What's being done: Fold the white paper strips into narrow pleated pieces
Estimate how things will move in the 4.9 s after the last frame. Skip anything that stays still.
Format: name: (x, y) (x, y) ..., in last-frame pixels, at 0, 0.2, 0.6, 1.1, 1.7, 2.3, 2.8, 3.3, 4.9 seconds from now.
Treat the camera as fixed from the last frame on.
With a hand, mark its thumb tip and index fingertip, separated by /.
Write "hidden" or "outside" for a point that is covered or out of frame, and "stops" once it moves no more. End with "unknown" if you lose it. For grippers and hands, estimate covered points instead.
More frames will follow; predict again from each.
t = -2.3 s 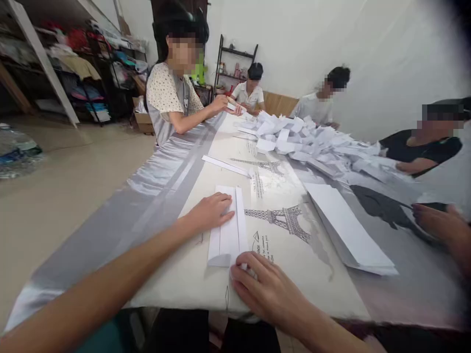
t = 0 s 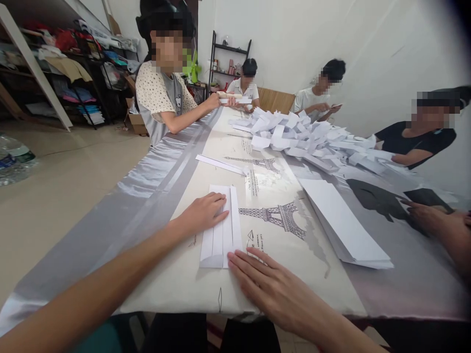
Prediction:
folded white paper strip: (231, 226) (232, 225) (233, 225) (233, 227) (229, 226) (228, 226) (229, 227) (230, 225) (216, 190)
left hand: (227, 211)/(228, 204) (227, 211)/(228, 205) (230, 211)/(235, 204) (233, 259)/(241, 245) (235, 262)/(235, 256) (234, 261)/(233, 252) (235, 266)/(234, 248) (236, 268)/(233, 246) (211, 198)/(212, 201)
right hand: (247, 287)/(228, 268) (246, 290)/(227, 265) (244, 291)/(227, 266) (249, 276)/(232, 267) (242, 261)/(246, 270) (247, 262)/(249, 263) (261, 300)/(236, 264) (263, 291)/(236, 263) (245, 209)/(236, 211)

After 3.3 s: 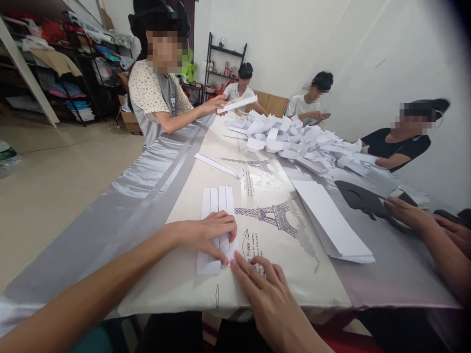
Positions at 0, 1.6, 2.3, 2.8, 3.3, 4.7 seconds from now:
folded white paper strip: (227, 225) (214, 192) (217, 165) stops
long white paper sheet: (330, 217) (330, 217) (327, 217) (322, 213) (284, 204) (245, 219)
left hand: (233, 266)/(230, 245) (208, 199)/(209, 202) (212, 205)/(214, 208) (218, 208)/(220, 211) (227, 190)/(231, 193) (231, 190)/(227, 192)
right hand: (259, 288)/(233, 261) (241, 209)/(232, 212) (289, 198)/(294, 195) (311, 206)/(310, 213) (290, 179)/(287, 179) (232, 215)/(224, 203)

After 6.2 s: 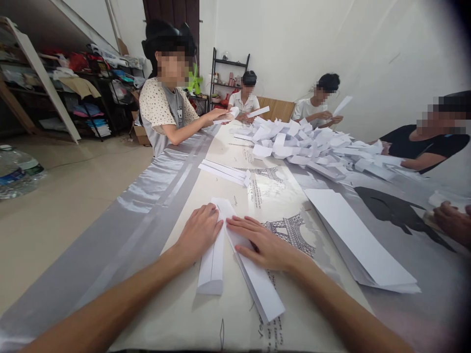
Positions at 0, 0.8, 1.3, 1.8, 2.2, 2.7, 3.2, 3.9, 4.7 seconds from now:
long white paper sheet: (247, 256) (240, 266) (241, 266) (240, 266) (240, 265) (241, 266) (241, 266) (240, 264) (238, 261)
left hand: (221, 219)/(221, 218) (223, 222)/(226, 217) (222, 222)/(223, 218) (223, 222)/(223, 219) (223, 222)/(223, 219) (224, 222)/(224, 218) (226, 224)/(232, 217) (235, 233)/(230, 225) (231, 232)/(232, 219)
right hand: (236, 250)/(224, 224) (238, 247)/(226, 223) (235, 248)/(223, 221) (234, 248)/(222, 220) (234, 249)/(223, 219) (234, 248)/(223, 219) (234, 249)/(225, 218) (240, 277)/(230, 239) (243, 301)/(231, 263)

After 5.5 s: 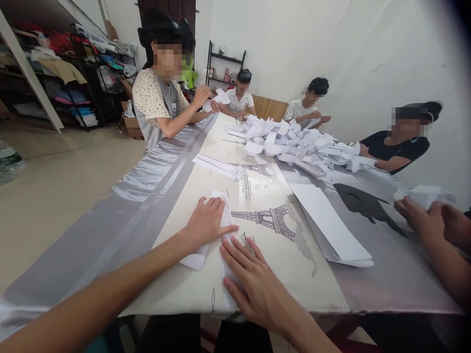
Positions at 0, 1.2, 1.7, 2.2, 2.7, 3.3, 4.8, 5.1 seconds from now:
left hand: (240, 225)/(224, 214) (235, 220)/(233, 203) (234, 220)/(234, 203) (234, 219)/(233, 202) (242, 235)/(233, 202) (241, 233)/(233, 201) (226, 206)/(228, 202) (226, 205)/(227, 203)
right hand: (230, 280)/(218, 249) (215, 309)/(220, 257) (250, 304)/(245, 272) (239, 309)/(232, 277) (247, 319)/(231, 293) (243, 267)/(234, 254) (238, 236)/(229, 228) (234, 239)/(229, 233)

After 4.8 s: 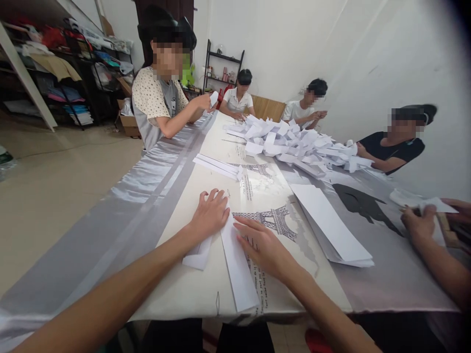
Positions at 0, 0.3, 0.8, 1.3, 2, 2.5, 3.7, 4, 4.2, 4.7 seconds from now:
long white paper sheet: (234, 249) (235, 249) (247, 228) (239, 205) (251, 225) (249, 226) (250, 241) stops
left hand: (228, 208)/(230, 203) (229, 207)/(229, 204) (221, 213)/(223, 214) (229, 210)/(221, 218) (233, 211)/(229, 215) (231, 218)/(230, 209) (226, 218)/(229, 204) (228, 216)/(229, 207) stops
right hand: (242, 239)/(232, 231) (238, 242)/(232, 235) (253, 228)/(242, 225) (274, 189)/(273, 184) (246, 214)/(240, 203) (244, 220)/(234, 208) (234, 219)/(223, 206) (234, 220)/(223, 207) (234, 219)/(225, 203) (233, 221)/(222, 206)

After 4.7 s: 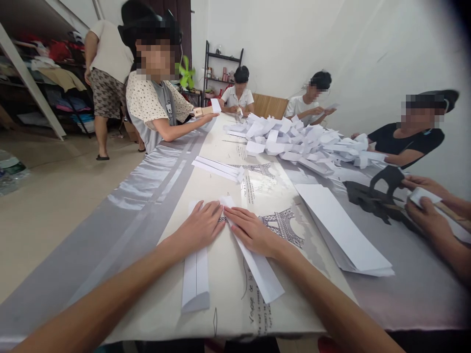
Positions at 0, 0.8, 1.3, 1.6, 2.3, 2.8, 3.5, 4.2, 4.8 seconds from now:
left hand: (226, 221)/(226, 214) (224, 223)/(226, 210) (223, 220)/(227, 210) (223, 220)/(227, 210) (228, 219)/(228, 211) (237, 228)/(230, 207) (242, 233)/(230, 207) stops
right hand: (231, 227)/(220, 211) (231, 228)/(220, 212) (231, 229)/(221, 212) (232, 229)/(220, 212) (234, 233)/(223, 215) (254, 266)/(238, 240) (254, 296)/(246, 254) (248, 217)/(237, 211) (254, 248)/(238, 234)

